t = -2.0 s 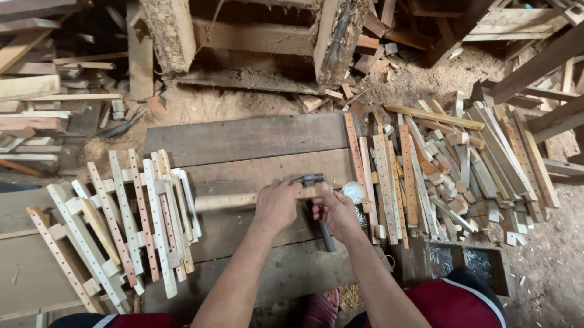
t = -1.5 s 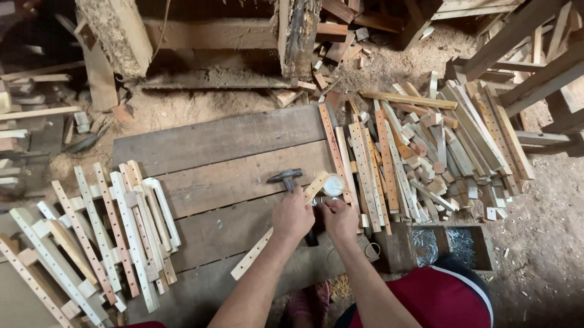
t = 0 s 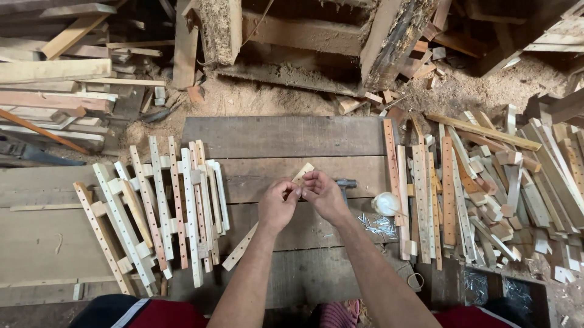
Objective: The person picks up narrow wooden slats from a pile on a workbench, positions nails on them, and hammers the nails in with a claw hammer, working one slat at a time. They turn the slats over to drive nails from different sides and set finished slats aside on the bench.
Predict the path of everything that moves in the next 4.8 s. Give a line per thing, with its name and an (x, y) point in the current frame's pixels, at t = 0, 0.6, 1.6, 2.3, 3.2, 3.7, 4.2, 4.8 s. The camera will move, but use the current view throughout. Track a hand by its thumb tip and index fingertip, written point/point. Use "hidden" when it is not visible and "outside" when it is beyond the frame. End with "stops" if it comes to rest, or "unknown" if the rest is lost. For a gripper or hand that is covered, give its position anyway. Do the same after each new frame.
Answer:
hammer: (345, 200) (344, 203) (313, 194) (314, 190) (316, 188) (310, 190) (308, 194) (343, 211)
long wooden slat with drilled holes: (267, 217) (280, 217) (253, 222) (250, 222) (246, 226) (250, 225) (250, 228) (216, 229)
left hand: (300, 193)/(299, 193) (288, 188)/(292, 183) (289, 189)/(292, 183) (295, 194)/(295, 186) (294, 192)/(288, 186) (293, 196)/(286, 185) (293, 197)/(287, 185) (261, 195)/(255, 195)
right hand: (302, 194)/(304, 176) (337, 214)/(353, 215) (317, 206)/(310, 213) (320, 204)/(310, 205) (319, 203)/(311, 205) (314, 201)/(311, 213) (308, 206)/(310, 220) (268, 220)/(267, 208)

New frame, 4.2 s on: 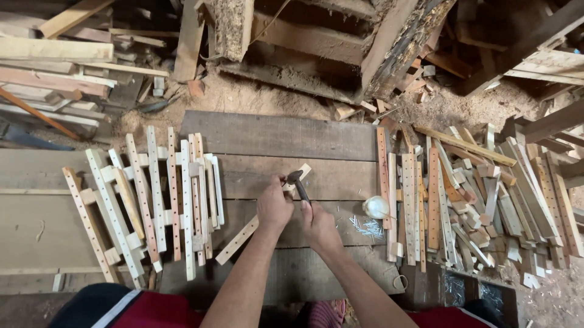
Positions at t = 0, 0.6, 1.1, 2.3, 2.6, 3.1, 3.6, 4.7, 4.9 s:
hammer: (302, 192) (334, 208) stops
long wooden slat with drilled holes: (263, 214) (254, 188) (174, 208) stops
short wooden slat with end blocks: hidden hidden hidden hidden hidden (504, 218) (580, 224) (298, 223) (300, 222)
left hand: (289, 194)/(283, 182) (259, 189)/(252, 190) (177, 189)/(168, 188) (443, 253)/(438, 244) (477, 259)/(467, 244) (450, 242)/(444, 229) (475, 245)/(471, 238) (311, 218)/(311, 208) (314, 220)/(313, 208)
right hand: (304, 203)/(305, 216) (265, 215)/(263, 203) (198, 222)/(188, 218) (446, 240)/(449, 239) (489, 234)/(492, 233) (507, 231)/(507, 229) (581, 248)/outside (369, 227)/(370, 224) (371, 221)/(372, 222)

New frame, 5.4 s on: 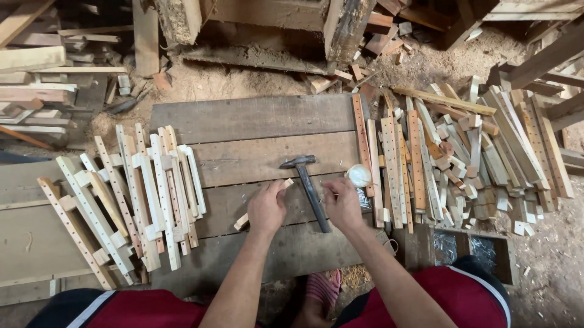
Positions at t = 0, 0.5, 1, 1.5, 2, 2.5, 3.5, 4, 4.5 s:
hammer: (309, 189) (309, 189) (308, 184) (307, 172) (296, 185) (303, 172) (298, 173) (302, 166) (311, 185)
short wooden slat with end blocks: (264, 204) (260, 200) (261, 201) (259, 200) (260, 201) (264, 188) stops
left hand: (282, 193)/(283, 184) (281, 185)/(281, 184) (278, 180)/(280, 179) (276, 182)/(279, 177) (279, 182)/(278, 176) (285, 170)/(284, 167) (285, 177)/(282, 170) stops
right hand: (326, 190)/(323, 185) (288, 178)/(284, 178) (303, 199)/(318, 193) (313, 190)/(307, 194) (300, 199)/(297, 207) (309, 187)/(303, 193) (302, 188)/(305, 201) (306, 182)/(301, 192) (318, 190)/(307, 198)

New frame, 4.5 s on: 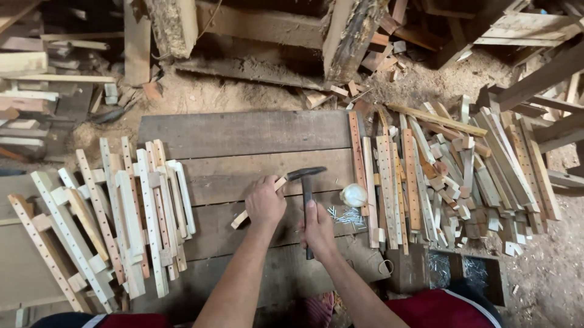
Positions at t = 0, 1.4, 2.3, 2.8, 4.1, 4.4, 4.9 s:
left hand: (279, 191)/(278, 182) (314, 206)/(311, 197) (275, 186)/(280, 183) (280, 185)/(282, 183) (277, 190)/(275, 181) (275, 195)/(274, 178) (277, 190)/(275, 179)
right hand: (314, 205)/(303, 212) (329, 201)/(326, 200) (312, 222)/(310, 226) (311, 214)/(312, 207) (303, 217)/(304, 219) (300, 218)/(302, 223) (305, 215)/(301, 226)

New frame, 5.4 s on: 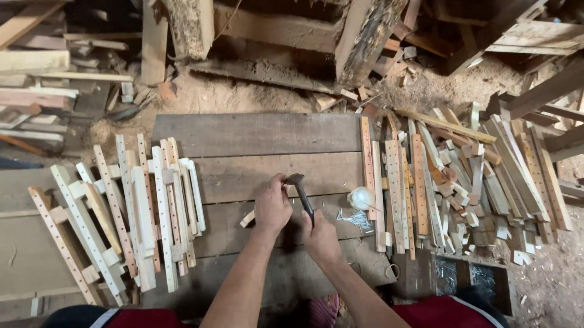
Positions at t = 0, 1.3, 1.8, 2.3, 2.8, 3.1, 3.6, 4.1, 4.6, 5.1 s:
hammer: (304, 198) (339, 214) (339, 214) (339, 214) (339, 214) (339, 214) (331, 203) (299, 201) (298, 199) (328, 212)
short wooden slat with end blocks: (268, 202) (283, 200) (298, 215) (294, 212) (304, 214) (306, 215) (271, 207) stops
left hand: (284, 191)/(283, 179) (300, 214)/(308, 208) (324, 210)/(317, 206) (318, 204)/(315, 196) (325, 206)/(328, 201) (324, 208)/(324, 204) (288, 192)/(284, 186) (283, 196)/(281, 194) (284, 195)/(281, 195) (282, 194)/(282, 185)
right hand: (304, 210)/(309, 225) (316, 207)/(310, 204) (355, 221)/(356, 222) (351, 218)/(356, 213) (329, 205)/(329, 197) (332, 205)/(330, 196) (325, 210)/(322, 221) (307, 222)/(305, 199) (301, 220)/(300, 198) (327, 217)/(329, 208)

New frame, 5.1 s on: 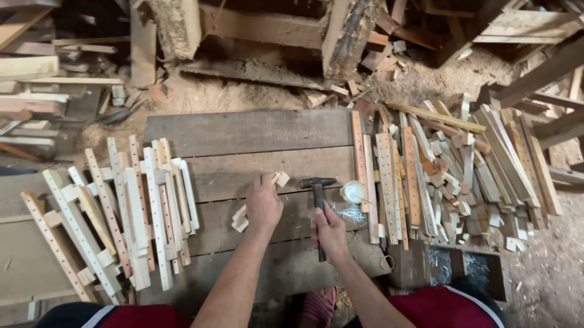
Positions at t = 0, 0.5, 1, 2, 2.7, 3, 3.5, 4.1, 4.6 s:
hammer: (319, 205) (314, 210) (314, 210) (315, 208) (308, 182) (307, 188) (306, 189) (307, 186) (314, 191)
left hand: (273, 189)/(273, 180) (286, 189)/(281, 184) (284, 190)/(280, 182) (282, 182)/(284, 179) (284, 183)/(286, 179) (282, 183)/(284, 177) (286, 188)/(282, 183) (283, 190)/(281, 180) (286, 189)/(282, 188)
right hand: (318, 210)/(320, 202) (339, 214)/(349, 214) (349, 210)/(350, 211) (308, 220)/(323, 220) (313, 201)/(311, 209) (311, 211)/(308, 211) (308, 209)/(304, 217) (310, 209)/(308, 215) (312, 209)/(311, 215)

